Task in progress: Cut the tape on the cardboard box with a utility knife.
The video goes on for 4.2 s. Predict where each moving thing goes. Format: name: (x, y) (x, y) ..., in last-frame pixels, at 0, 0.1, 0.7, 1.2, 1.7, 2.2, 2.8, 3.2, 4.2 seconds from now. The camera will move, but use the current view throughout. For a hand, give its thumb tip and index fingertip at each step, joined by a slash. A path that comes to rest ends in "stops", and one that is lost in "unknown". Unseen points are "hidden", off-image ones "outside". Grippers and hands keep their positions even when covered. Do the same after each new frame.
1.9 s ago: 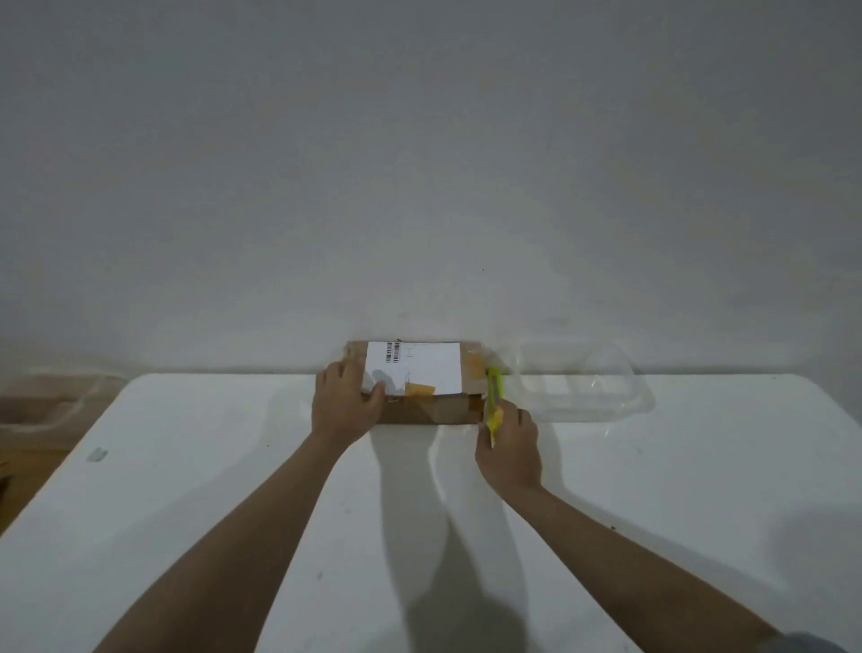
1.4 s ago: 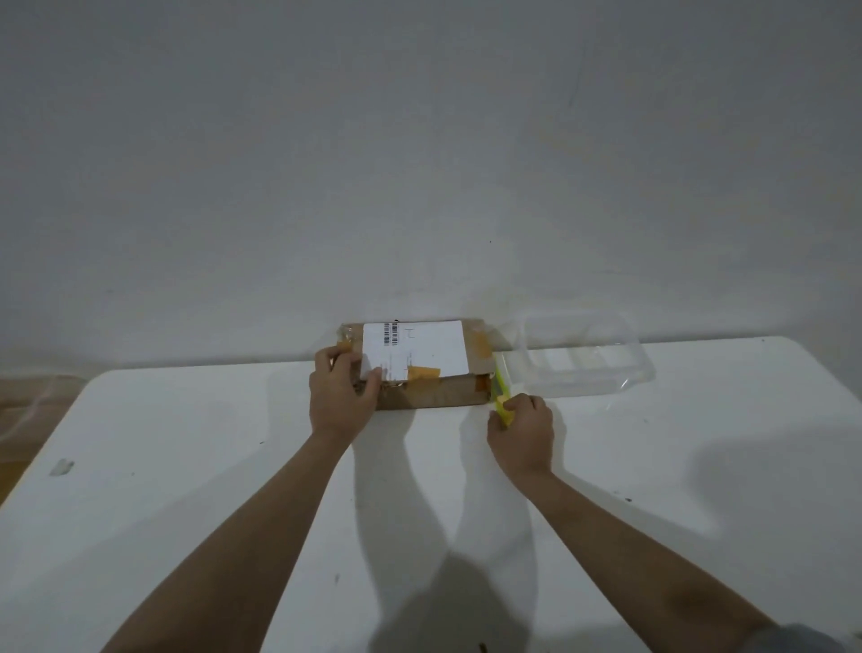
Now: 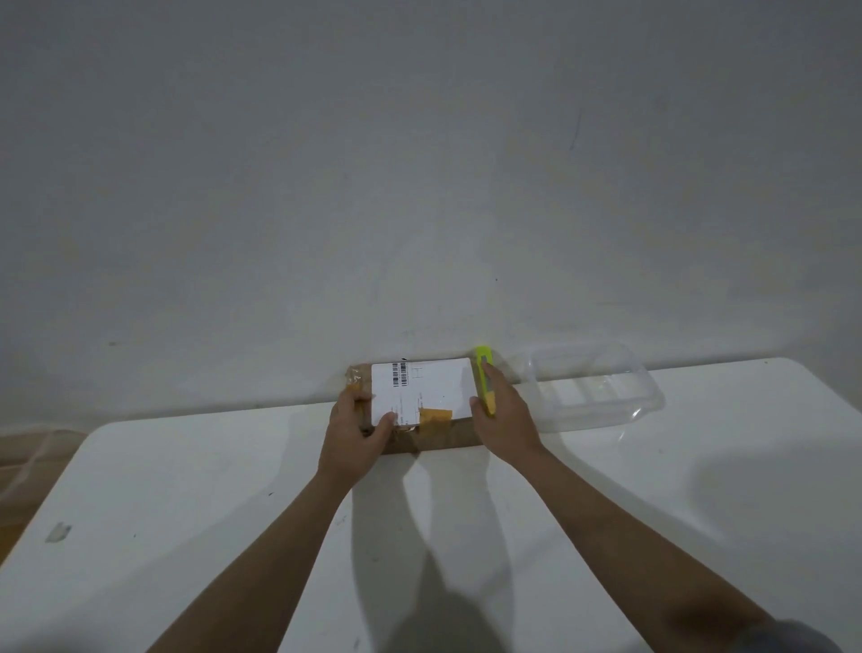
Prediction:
cardboard box with white label: (419, 403) (420, 402) (466, 472) (496, 532) (509, 536) stops
yellow-green utility knife: (485, 378) (486, 380) (558, 447) (607, 502) (664, 492) (656, 510) (658, 515) (656, 514) (675, 537)
left hand: (391, 415)/(372, 398) (390, 415)/(370, 397) (440, 500)/(408, 458) (476, 572)/(445, 527) (573, 553)/(531, 479) (598, 552)/(552, 476) (594, 548)/(551, 477) (593, 548)/(552, 477) (600, 551)/(550, 477)
right hand: (474, 397)/(483, 362) (474, 397)/(484, 360) (545, 469)/(552, 417) (602, 535)/(596, 473) (666, 515)/(658, 486) (671, 523)/(652, 514) (670, 522)/(653, 498) (669, 522)/(654, 499) (687, 543)/(666, 523)

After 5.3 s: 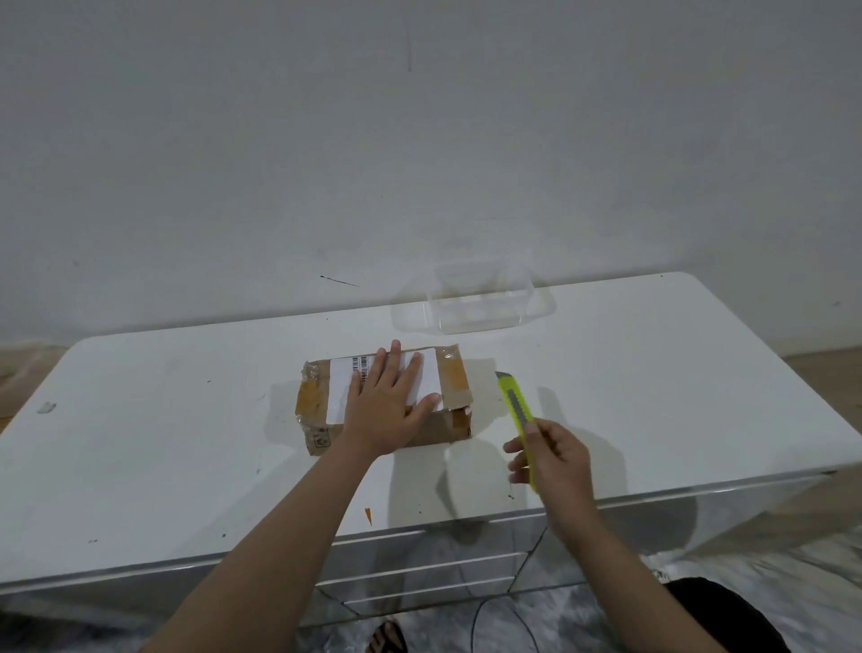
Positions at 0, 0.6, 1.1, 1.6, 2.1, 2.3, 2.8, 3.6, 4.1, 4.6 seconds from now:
yellow-green utility knife: (521, 425) (470, 376) (437, 350) (449, 385) (436, 374) (427, 373) (437, 371) (445, 394) (452, 417) (459, 427)
left hand: (435, 392)/(416, 350) (410, 403)/(410, 371) (405, 427)/(394, 375) (410, 415)/(389, 369) stops
right hand: (527, 426)/(516, 423) (471, 372)/(465, 374) (438, 346)/(432, 352) (453, 383)/(450, 376) (442, 372)/(438, 365) (432, 371)/(427, 364) (443, 370)/(437, 362) (457, 394)/(448, 388) (462, 412)/(450, 406) (472, 424)/(460, 418)

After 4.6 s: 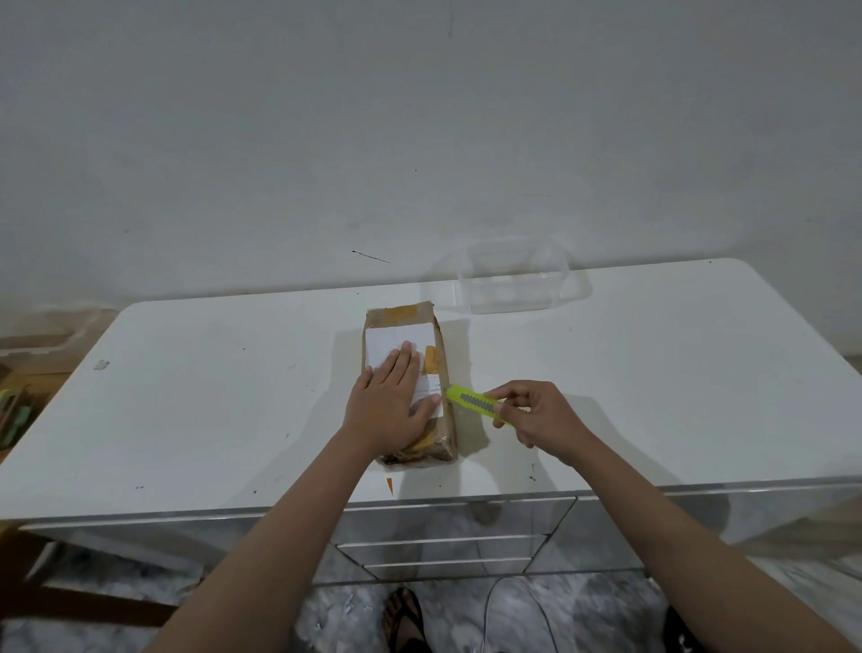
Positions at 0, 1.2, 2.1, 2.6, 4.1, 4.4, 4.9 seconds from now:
cardboard box with white label: (407, 381) (407, 380) (378, 376) (367, 383) stops
yellow-green utility knife: (483, 405) (492, 458) (486, 391) (490, 393) (483, 398) (482, 401) (480, 407)
left hand: (434, 393)/(415, 346) (431, 384)/(413, 344) (436, 394)/(434, 362) stops
right hand: (496, 403)/(485, 397) (504, 456)/(492, 450) (483, 387)/(476, 386) (496, 389)/(493, 389) (491, 401)/(485, 396) (491, 407)/(486, 402) (488, 415)/(483, 411)

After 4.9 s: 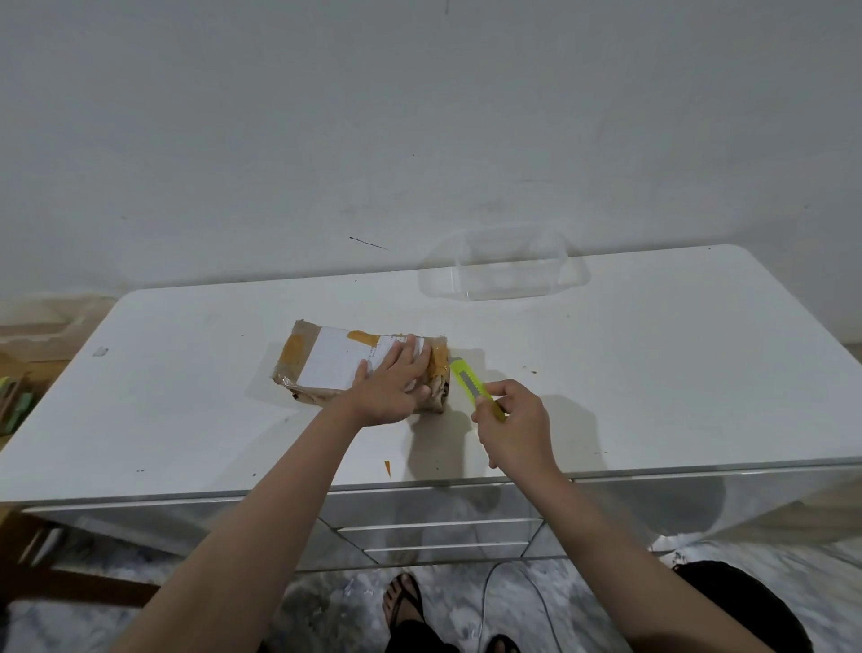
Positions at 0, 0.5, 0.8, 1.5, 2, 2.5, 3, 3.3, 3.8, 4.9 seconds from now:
yellow-green utility knife: (477, 390) (477, 393) (475, 395) (477, 406) (481, 366) (474, 364) (478, 360) (478, 368) (478, 385) (507, 362)
right hand: (484, 398)/(480, 394) (482, 400)/(480, 396) (480, 401)/(478, 398) (482, 412)/(478, 409) (488, 375)/(483, 366) (482, 373)/(477, 366) (486, 369)/(479, 363) (483, 375)/(480, 370) (483, 393)/(481, 386) (510, 355)/(499, 356)

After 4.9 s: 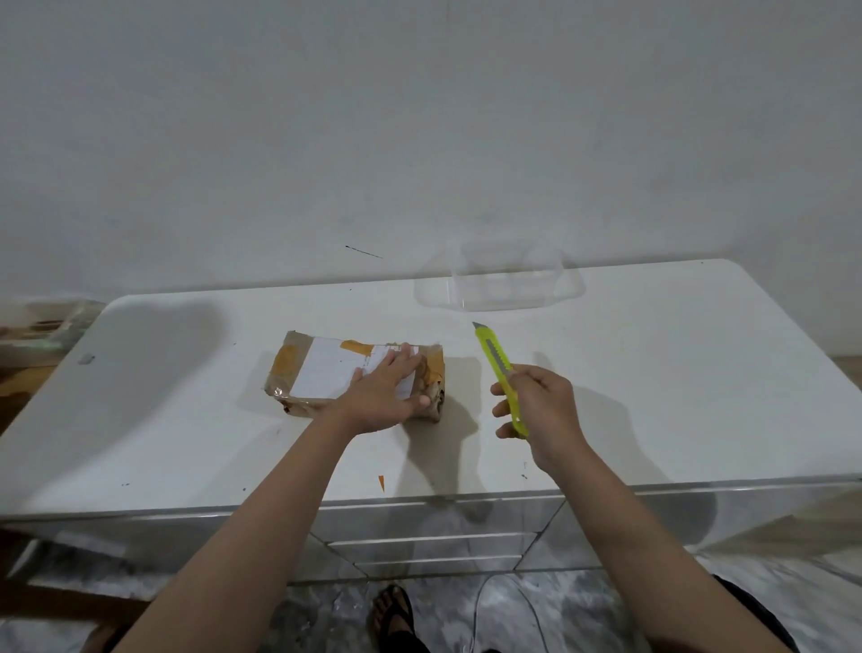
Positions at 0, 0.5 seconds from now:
yellow-green utility knife: (504, 377) (487, 359)
right hand: (507, 370)/(496, 371) (490, 363)/(477, 358)

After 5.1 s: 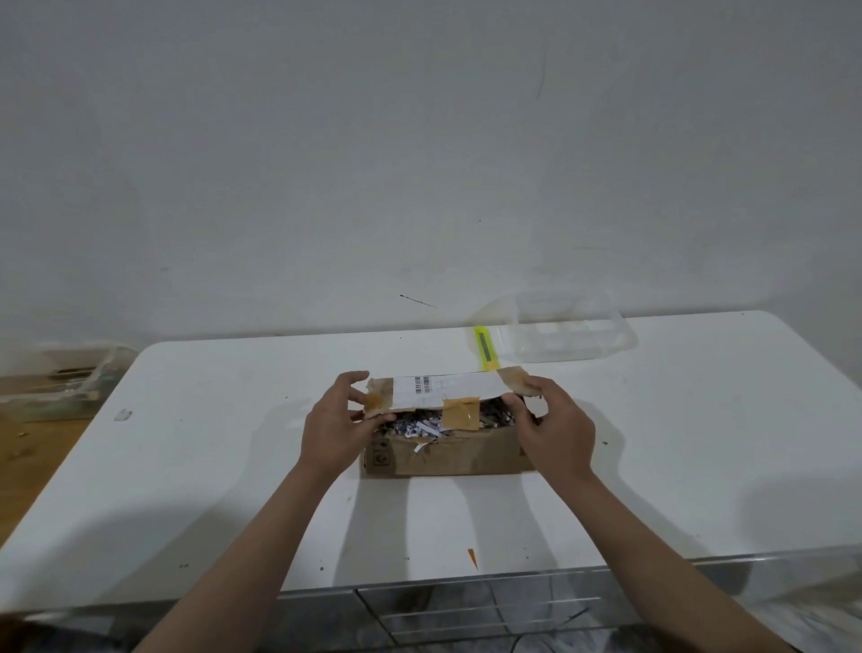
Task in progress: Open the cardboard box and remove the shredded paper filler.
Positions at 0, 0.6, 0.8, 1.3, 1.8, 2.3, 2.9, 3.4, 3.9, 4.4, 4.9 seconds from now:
left hand: (396, 413)/(368, 373) (393, 433)/(364, 391) (379, 428)/(374, 408) (351, 410)/(351, 403) (382, 410)/(371, 379) (407, 430)/(373, 367) (411, 419)/(395, 388) (415, 415)/(392, 401) (415, 385)/(396, 362) (419, 372)/(405, 379) (434, 363)/(427, 392)
right hand: (511, 392)/(526, 380) (512, 411)/(527, 396) (512, 412)/(526, 396) (515, 409)/(526, 394) (511, 385)/(523, 373) (495, 383)/(505, 356) (478, 386)/(476, 375) (487, 383)/(484, 400) (486, 369)/(487, 347) (445, 409)/(460, 392) (443, 409)/(458, 392)

